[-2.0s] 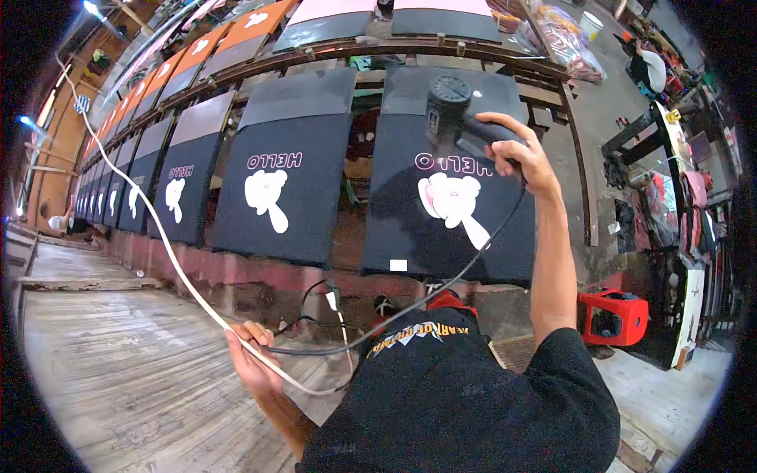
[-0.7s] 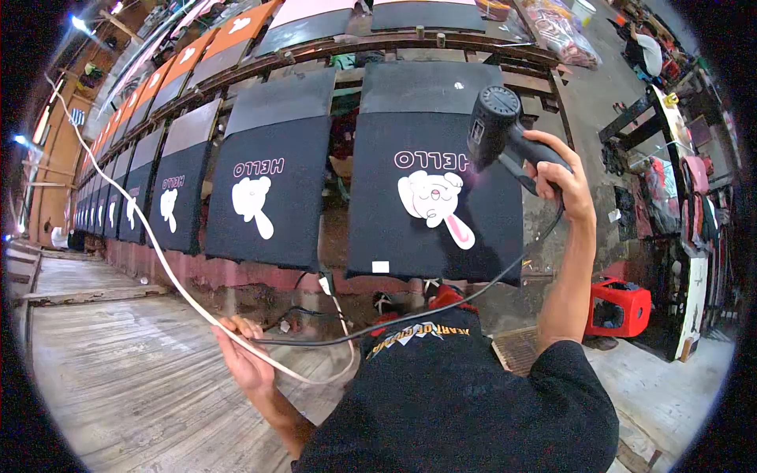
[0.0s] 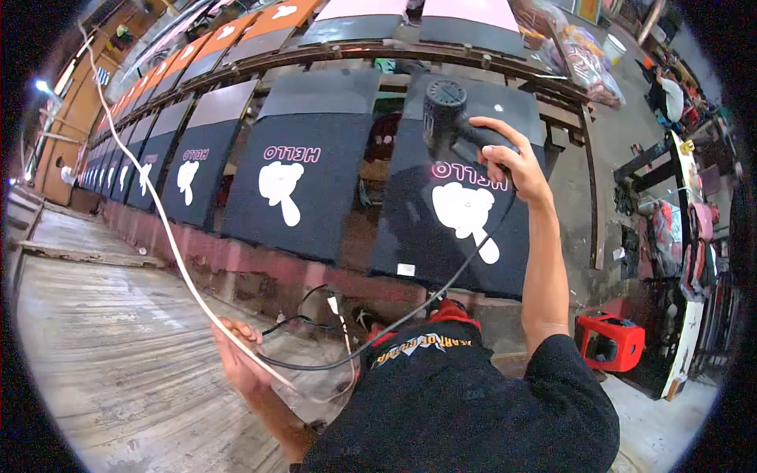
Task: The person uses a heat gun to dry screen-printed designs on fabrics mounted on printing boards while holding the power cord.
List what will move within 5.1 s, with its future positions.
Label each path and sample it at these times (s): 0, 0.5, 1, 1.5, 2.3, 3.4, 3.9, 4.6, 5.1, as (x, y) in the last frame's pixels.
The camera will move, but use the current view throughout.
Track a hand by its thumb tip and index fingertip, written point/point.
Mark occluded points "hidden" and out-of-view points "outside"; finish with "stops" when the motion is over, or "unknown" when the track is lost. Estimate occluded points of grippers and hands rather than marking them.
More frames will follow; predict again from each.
black heat gun: (450, 118) (323, 133) (253, 130) (230, 117) (214, 136) (215, 118) (207, 131) (255, 120) (224, 119)
white power cord: (180, 263) (143, 275) (133, 268) (116, 231) (109, 224) (113, 209) stops
left hand: (218, 330)/(221, 309) (160, 325)/(170, 311) (143, 317)/(150, 299) (124, 294)/(132, 269) (115, 280)/(126, 257) (117, 256)/(128, 245) (118, 255)/(127, 253) (120, 245)/(130, 233) (120, 252)/(129, 246)
right hand: (490, 153)/(475, 123) (340, 188)/(358, 134) (265, 156)/(267, 122) (239, 142)/(242, 115) (221, 161)/(226, 135) (221, 142)/(226, 119) (213, 154)/(219, 132) (256, 151)/(268, 122) (231, 143)/(237, 118)

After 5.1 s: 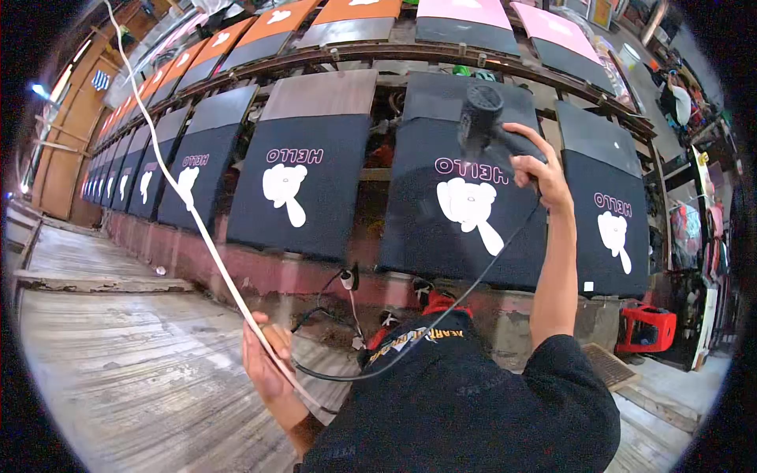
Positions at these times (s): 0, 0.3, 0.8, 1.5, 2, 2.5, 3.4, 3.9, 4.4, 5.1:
black heat gun: (484, 122) (444, 120) (503, 130) (419, 93) (258, 125) (234, 121) (234, 126) (262, 114) (223, 125) (221, 132)
white power cord: (208, 241) (197, 246) (211, 231) (181, 240) (137, 263) (128, 239) (133, 210) stops
left hand: (242, 332)/(261, 317) (244, 343)/(261, 328) (247, 325)/(267, 311) (210, 314)/(223, 305) (158, 327)/(167, 317) (143, 299)/(153, 284) (138, 266)/(149, 252) stops
right hand: (516, 162)/(506, 128) (480, 157)/(466, 123) (533, 176)/(523, 141) (456, 142)/(451, 103) (276, 144)/(276, 117) (248, 139)/(248, 118) (242, 152)/(247, 129) (269, 139)/(277, 116) (234, 140)/(236, 121) (230, 154)/(235, 134)

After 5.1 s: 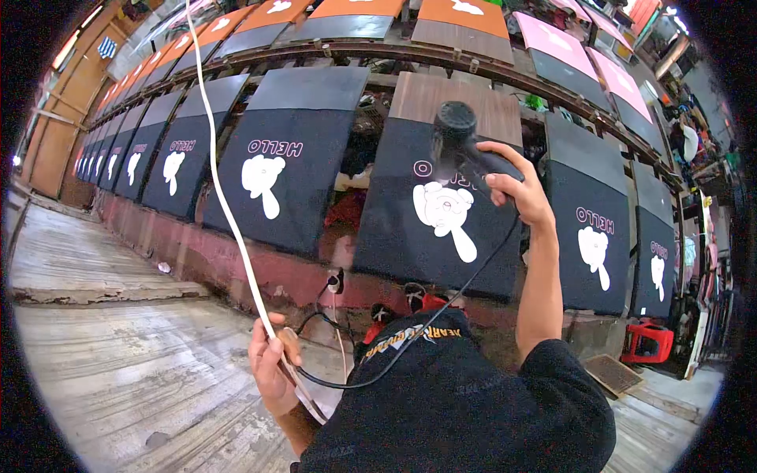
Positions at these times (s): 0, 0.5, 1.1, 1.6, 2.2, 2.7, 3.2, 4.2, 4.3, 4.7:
black heat gun: (457, 140) (517, 153) (466, 120) (423, 130) (309, 114) (240, 113) (212, 109) (228, 120) (234, 114) (229, 104)
white power cord: (232, 222) (234, 213) (242, 208) (208, 223) (131, 243) (110, 224) (112, 197) (118, 173) stops
left hand: (275, 338)/(278, 312) (272, 324)/(282, 311) (282, 329)/(288, 306) (245, 327)/(257, 301) (147, 303)/(164, 286) (124, 296)/(135, 280) (121, 265)/(131, 253) (118, 235)/(128, 227) stops
right hand: (489, 182)/(479, 150) (544, 197)/(538, 166) (496, 159)/(486, 130) (467, 166)/(451, 139) (330, 169)/(359, 119) (253, 126)/(258, 110) (223, 119)/(227, 106) (230, 138)/(242, 120) (236, 135)/(249, 116) (234, 122)/(243, 106)

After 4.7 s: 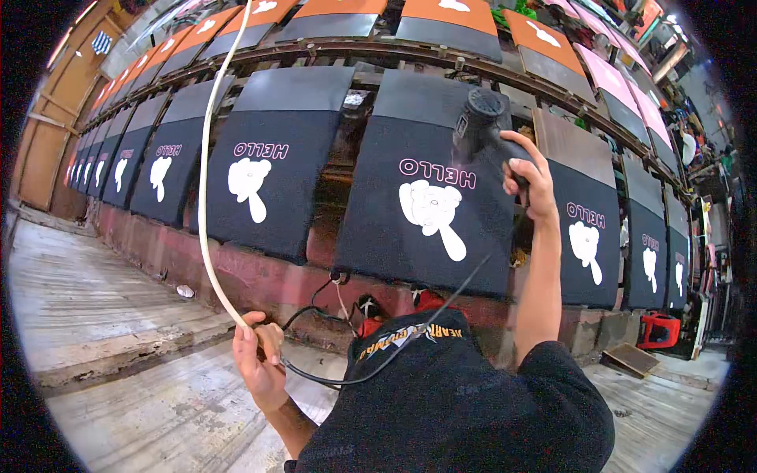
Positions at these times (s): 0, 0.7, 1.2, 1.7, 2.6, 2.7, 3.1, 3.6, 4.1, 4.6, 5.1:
black heat gun: (481, 125) (417, 120) (478, 143) (505, 136) (440, 126) (453, 137) (497, 143) (280, 108) (222, 112) (187, 110) (176, 127)
white power cord: (202, 201) (198, 213) (207, 193) (230, 190) (210, 213) (211, 210) (181, 226) (133, 230) (119, 199) (114, 185) (114, 180)
left hand: (240, 327)/(259, 313) (242, 345)/(259, 333) (249, 332)/(267, 320) (266, 330)/(285, 320) (267, 355)/(283, 341) (261, 349)/(277, 336) (208, 332)/(224, 319) (151, 315)/(159, 302) (121, 274)/(129, 266) (110, 256)/(118, 250) (105, 246)/(114, 241)
right hand: (514, 161)/(501, 136) (451, 151)/(435, 128) (520, 179)/(503, 155) (538, 171)/(524, 147) (479, 157)/(459, 134) (498, 166)/(478, 143) (526, 180)/(520, 150) (308, 154)/(313, 109) (238, 135)/(240, 109) (196, 132)/(198, 111) (185, 145)/(188, 125)

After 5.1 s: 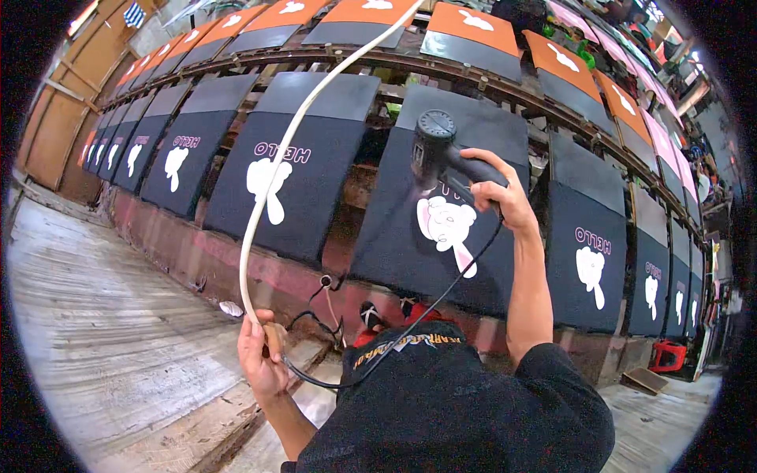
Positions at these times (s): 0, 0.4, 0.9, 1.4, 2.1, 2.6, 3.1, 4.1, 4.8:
black heat gun: (436, 149) (496, 157) (524, 158) (466, 137) (462, 151) (514, 167) (494, 141) (504, 161) (370, 95)
white power cord: (261, 196) (263, 177) (276, 171) (270, 176) (262, 180) (280, 171) (276, 172) (283, 169) (195, 185)
left hand: (251, 325)/(268, 312) (251, 304)/(266, 293) (254, 298)/(272, 290) (256, 311)/(270, 299) (252, 310)/(267, 299) (260, 296)/(277, 288) (257, 297)/(275, 287) (266, 299)/(284, 290) (176, 274)/(189, 267)
right hand: (476, 190)/(463, 157) (519, 206)/(515, 171) (547, 200)/(543, 168) (500, 178)/(490, 145) (497, 194)/(486, 161) (543, 214)/(537, 181) (521, 185)/(514, 155) (534, 210)/(524, 177) (396, 146)/(411, 107)

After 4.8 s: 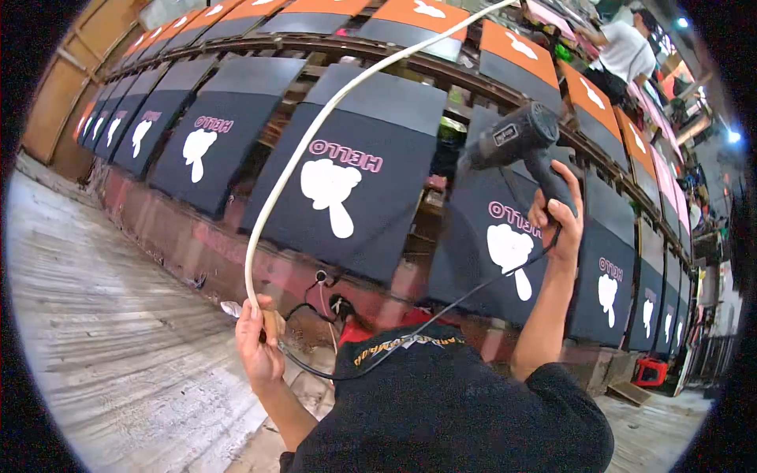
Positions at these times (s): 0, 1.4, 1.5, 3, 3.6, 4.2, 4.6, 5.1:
black heat gun: (524, 140) (298, 95) (291, 88) (319, 104) (278, 98) (314, 106) (367, 104) (322, 93)
white power cord: (278, 189) (193, 132) (190, 133) (194, 131) (191, 129) (195, 125) stops
left hand: (250, 308)/(267, 298) (147, 231)/(160, 228) (144, 231)/(157, 228) (145, 219)/(156, 219) (142, 219)/(153, 217) (145, 215)/(157, 212) (149, 208)/(161, 207) (143, 214)/(156, 211)
right hand: (555, 202)/(553, 162) (322, 118)/(323, 98) (308, 117)/(311, 95) (335, 138)/(341, 114) (296, 124)/(299, 103) (333, 135)/(340, 112) (380, 140)/(389, 117) (342, 121)/(346, 100)

